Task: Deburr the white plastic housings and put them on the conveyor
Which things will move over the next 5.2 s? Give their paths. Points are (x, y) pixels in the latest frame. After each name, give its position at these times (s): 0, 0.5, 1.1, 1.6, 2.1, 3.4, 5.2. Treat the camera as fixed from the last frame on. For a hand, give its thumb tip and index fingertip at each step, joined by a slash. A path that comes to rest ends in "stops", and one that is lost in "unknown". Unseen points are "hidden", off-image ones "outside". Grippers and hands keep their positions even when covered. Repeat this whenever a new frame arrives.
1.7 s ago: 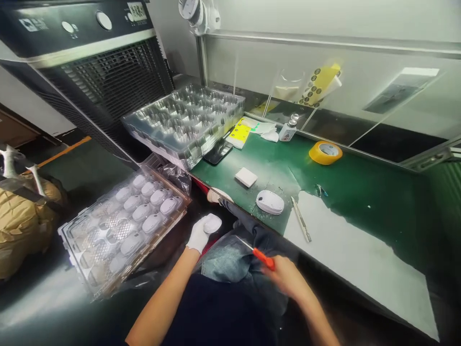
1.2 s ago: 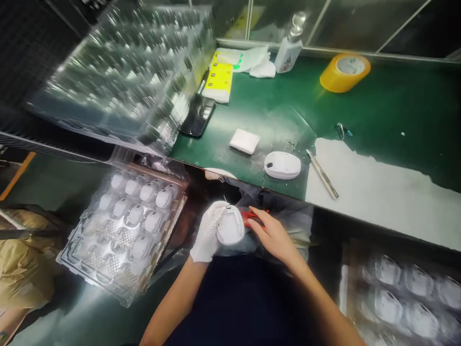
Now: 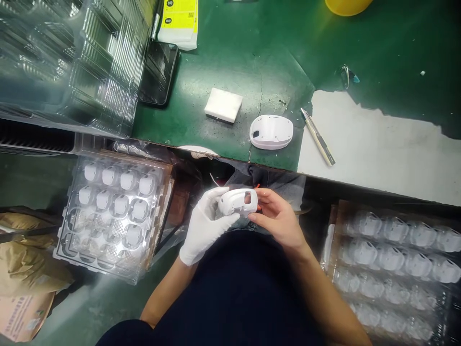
white plastic housing: (238, 203) (238, 214) (230, 212) (235, 211) (237, 210) (281, 213) hidden
left hand: (240, 215)/(227, 190) (233, 218)/(224, 198) (216, 207)/(219, 187) (218, 192)/(225, 184) (218, 188)/(223, 184) (276, 222)/(262, 198) (259, 203)/(252, 190)
right hand: (245, 214)/(247, 195) (256, 222)/(250, 202) (300, 200)/(287, 196) (257, 189)/(238, 189) (255, 190)/(240, 192) (295, 224)/(296, 205) unknown

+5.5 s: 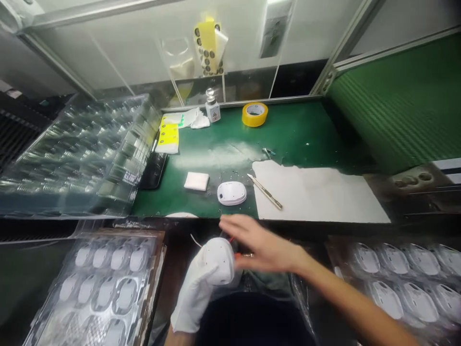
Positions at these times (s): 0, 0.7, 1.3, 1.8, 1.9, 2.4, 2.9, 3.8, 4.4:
white plastic housing: (218, 261) (204, 256) (207, 255) (206, 251) (206, 252) (207, 253) (207, 254) (206, 256) (211, 254)
metal utility knife: (266, 192) (255, 227) (232, 255) (225, 274) (224, 274) (223, 275) (223, 276) (222, 278) (239, 247)
left hand: (217, 258)/(217, 241) (202, 250)/(206, 237) (207, 259)/(209, 237) (214, 262)/(209, 239) (214, 262)/(208, 241) (214, 261)/(207, 243) (214, 263)/(208, 245) (214, 263)/(209, 243) (219, 267)/(213, 240)
right hand: (229, 257)/(215, 225) (251, 233)/(251, 226) (234, 265)/(227, 248) (230, 280)/(216, 265) (229, 280)/(215, 264) (228, 280)/(214, 266) (230, 281)/(215, 266) (229, 286)/(211, 269) (224, 257)/(231, 248)

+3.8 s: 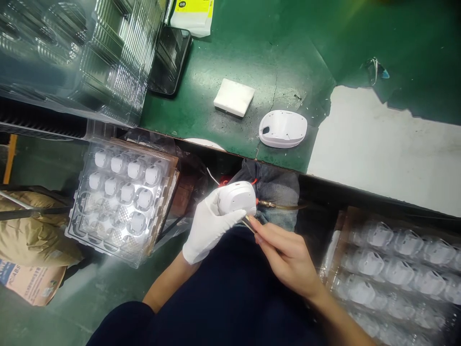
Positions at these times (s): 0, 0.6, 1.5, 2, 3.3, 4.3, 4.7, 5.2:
metal utility knife: (250, 224) (276, 199) (256, 225) (250, 224) (277, 206) (248, 226) stops
left hand: (248, 210)/(241, 186) (255, 217)/(248, 184) (250, 208)/(243, 187) (247, 206)/(240, 188) (227, 189)/(244, 185) (247, 215)/(238, 197) stops
right hand: (259, 235)/(244, 216) (256, 204)/(263, 196) (259, 232)/(253, 213) (257, 233)/(249, 213) (258, 212)/(264, 203) (253, 234)/(249, 215) (252, 236)/(247, 215) (253, 237)/(244, 216)

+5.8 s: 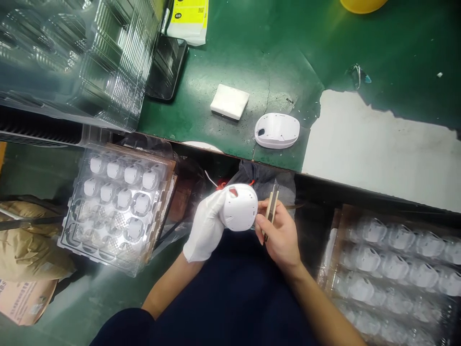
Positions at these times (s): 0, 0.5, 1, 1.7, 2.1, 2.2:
white plastic housing: (239, 207) (251, 225) (229, 207) (226, 206) (232, 212) (232, 213)
metal utility knife: (272, 206) (266, 202) (240, 228) (246, 221) (247, 212) (245, 213)
left hand: (229, 189)/(242, 191) (252, 232)/(266, 220) (242, 244)/(226, 182) (244, 239)/(221, 184) (254, 240)/(242, 190) (254, 240)/(242, 190)
right hand: (256, 211)/(259, 206) (257, 207)/(255, 202) (247, 235)/(232, 221) (255, 229)/(241, 214) (233, 227)/(234, 229) (229, 232)/(232, 233)

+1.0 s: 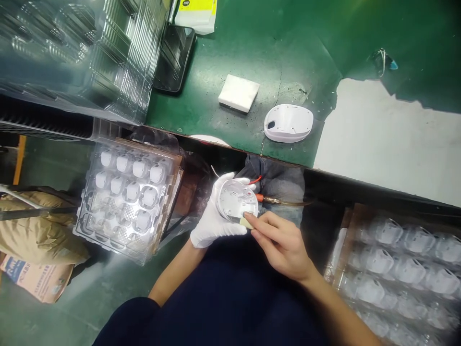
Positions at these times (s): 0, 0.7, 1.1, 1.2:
metal utility knife: (247, 222) (253, 215) (255, 206) (253, 208)
left hand: (250, 238)/(234, 176) (252, 233)/(229, 177) (262, 235)/(250, 185) (261, 235)/(249, 185)
right hand: (255, 229)/(239, 215) (262, 224)/(248, 209) (240, 221)/(241, 223) (236, 225)/(239, 227)

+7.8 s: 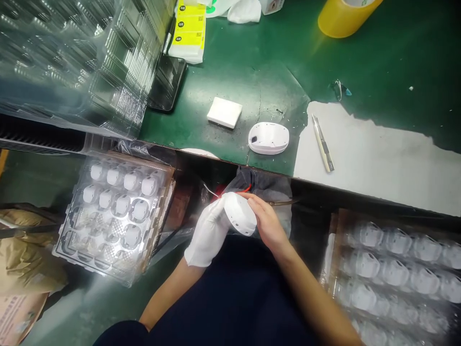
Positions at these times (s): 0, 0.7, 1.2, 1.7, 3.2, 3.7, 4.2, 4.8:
white plastic housing: (239, 213) (237, 210) (238, 215) (237, 212) (94, 235) (102, 233) (110, 231) (110, 231)
white plastic housing: (269, 137) (269, 137) (269, 137) (269, 137) (269, 137) (268, 139) (230, 232) (233, 212)
orange air blow gun: (238, 191) (238, 191) (238, 191) (238, 191) (209, 209) (245, 204) stops
metal utility knife: (323, 144) (323, 144) (323, 144) (323, 144) (323, 144) (323, 144) (323, 144) (326, 133)
left hand: (225, 196)/(232, 193) (243, 223)/(234, 220) (228, 206)/(233, 195) (222, 198)/(228, 186) (111, 224)/(102, 221) unknown
right hand: (246, 196)/(235, 196) (249, 211)/(246, 188) (256, 215)/(251, 194) (253, 198)/(250, 188) (212, 205)/(219, 203) (244, 158)/(241, 143) (235, 249)/(204, 219) (323, 149)/(320, 136)

